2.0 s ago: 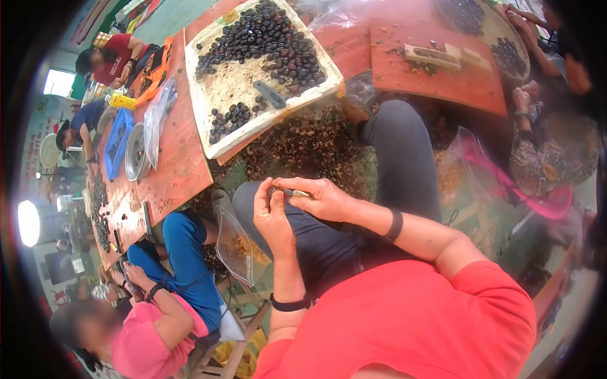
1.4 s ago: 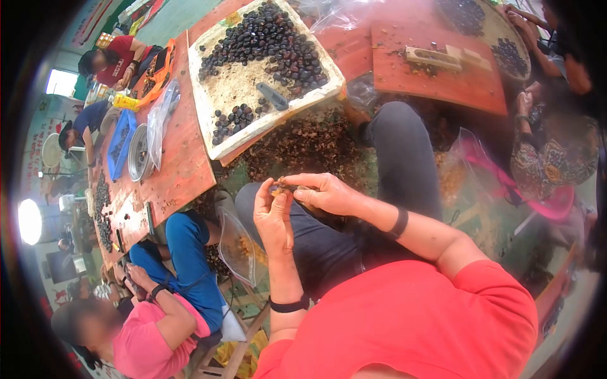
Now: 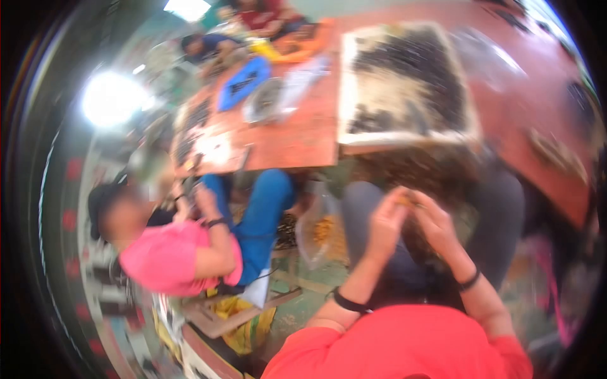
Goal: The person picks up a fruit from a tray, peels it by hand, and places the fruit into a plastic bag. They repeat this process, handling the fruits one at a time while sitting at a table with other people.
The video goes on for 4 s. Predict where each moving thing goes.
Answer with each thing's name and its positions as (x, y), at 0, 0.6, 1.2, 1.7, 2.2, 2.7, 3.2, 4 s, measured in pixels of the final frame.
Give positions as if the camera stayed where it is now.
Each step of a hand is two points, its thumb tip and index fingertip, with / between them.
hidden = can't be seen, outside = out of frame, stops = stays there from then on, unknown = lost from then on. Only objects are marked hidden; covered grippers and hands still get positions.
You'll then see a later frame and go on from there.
small dark fruit: (405, 200) (306, 211) hidden hidden hidden hidden hidden hidden
left hand: (403, 206)/(401, 189) (303, 211)/(308, 206) (321, 217)/(320, 222) (387, 125)/(388, 117) (357, 121)/(362, 116) (361, 127)/(357, 114) (343, 114)/(344, 108) (368, 122)/(367, 116)
right hand: (417, 209)/(415, 193) (423, 204)/(418, 189) (421, 209)/(425, 194) (426, 209)/(425, 207) (426, 202)/(429, 202) (427, 204)/(425, 202) (422, 203)/(424, 205) (417, 208)/(424, 210)

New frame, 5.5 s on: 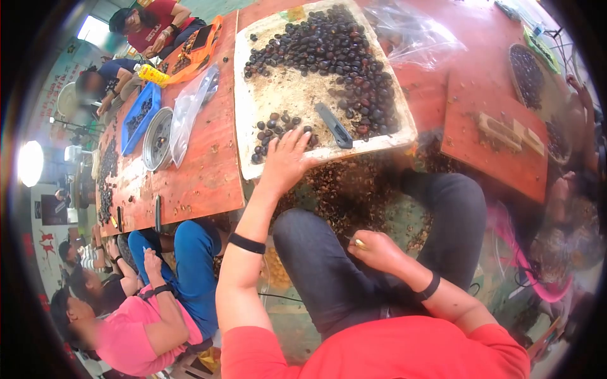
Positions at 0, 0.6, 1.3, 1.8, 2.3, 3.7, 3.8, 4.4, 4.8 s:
small paring knife: (358, 243) (360, 241) (360, 243) (363, 239) (368, 249) (369, 257) (370, 257) hidden hidden
small dark fruit: hidden hidden hidden (272, 155) (340, 231) (346, 241) (347, 241) (348, 237) (346, 229)
left hand: (315, 159)/(305, 132) (246, 156)/(245, 147) (266, 157)/(270, 142) (278, 163)/(272, 149) (346, 240)/(337, 222) (345, 248)/(341, 235) (345, 248)/(341, 235) (346, 242)/(344, 227) (347, 238)/(340, 222)
right hand: (351, 249)/(358, 245) (357, 246)/(354, 243) (356, 248)/(355, 243) (355, 245)/(358, 241) (366, 257)/(360, 227) (367, 265)/(362, 240) (368, 265)/(363, 241) (370, 259)/(360, 241) (368, 253)/(361, 230)

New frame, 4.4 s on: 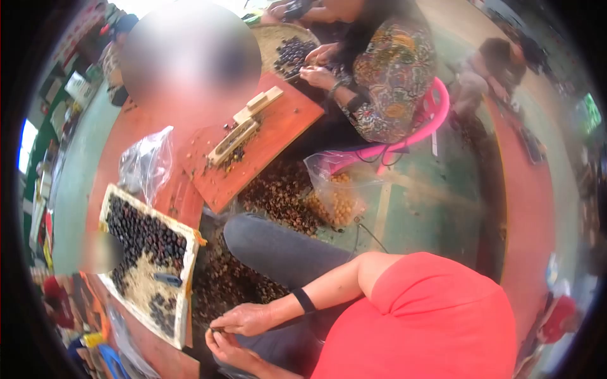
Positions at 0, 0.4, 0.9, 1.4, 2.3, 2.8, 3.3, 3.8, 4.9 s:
right hand: (227, 331)/(215, 328) (225, 328)/(210, 322) (225, 319)/(212, 315) (227, 330)/(214, 321) (230, 332)/(216, 328) (230, 336)/(214, 328) (229, 335)/(214, 329) (231, 336)/(216, 331) (229, 332)/(215, 326)

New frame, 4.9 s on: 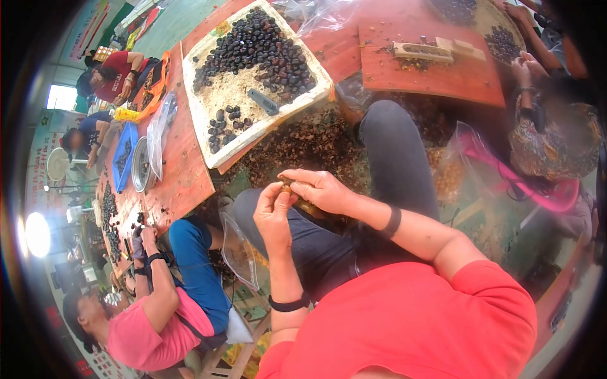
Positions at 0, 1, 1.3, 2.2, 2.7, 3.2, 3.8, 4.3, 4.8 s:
small dark fruit: (285, 189) (278, 186) (273, 185) (280, 187) stops
left hand: (283, 191)/(279, 183) (276, 191)/(270, 184) (272, 190)/(267, 183) (281, 192)/(272, 181) stops

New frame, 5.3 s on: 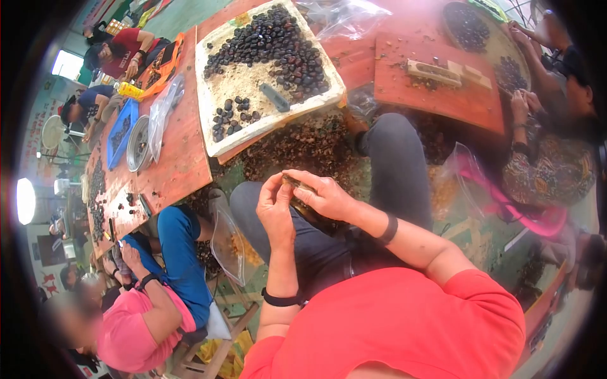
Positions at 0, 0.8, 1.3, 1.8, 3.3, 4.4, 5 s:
left hand: (286, 183)/(283, 174) (286, 184)/(280, 176) (287, 184)/(281, 177) (279, 182)/(277, 173) (254, 130)/(251, 118) (213, 137)/(214, 131) (241, 141)/(236, 129)
right hand: (298, 191)/(289, 173) (298, 190)/(289, 172) (300, 192)/(287, 177) (299, 185)/(287, 171) (311, 138)/(315, 136) (361, 53)/(383, 58) (303, 41)/(282, 70)

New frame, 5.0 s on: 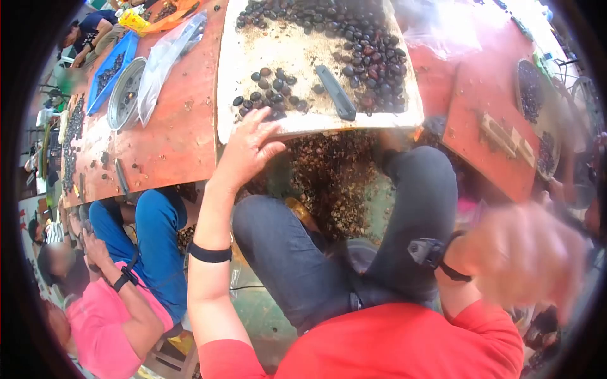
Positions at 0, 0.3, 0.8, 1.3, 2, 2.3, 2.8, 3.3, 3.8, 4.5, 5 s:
small paring knife: hidden (437, 155) (401, 144) (380, 169) (359, 339) (354, 325) (359, 275) (359, 266) stops
small dark fruit: hidden hidden (257, 97) (263, 152) (307, 318) (308, 309) (318, 250) (326, 246) stops
left hand: (280, 143)/(273, 121) (253, 105)/(253, 92) (255, 102)/(257, 89) (252, 162)/(255, 141) (301, 329)/(292, 309) (302, 320)/(293, 304) (313, 262)/(307, 237) (325, 256)/(316, 237) (328, 262)/(318, 245) stops
right hand: (577, 285)/(553, 301) (425, 163)/(378, 162) (382, 145)/(357, 152) (368, 176)/(341, 166) (354, 347)/(350, 325) (350, 338)/(343, 309) (355, 285)/(350, 250) (354, 275)/(347, 247) (354, 275)/(344, 253) (352, 276)/(345, 240) (353, 271)/(345, 250)

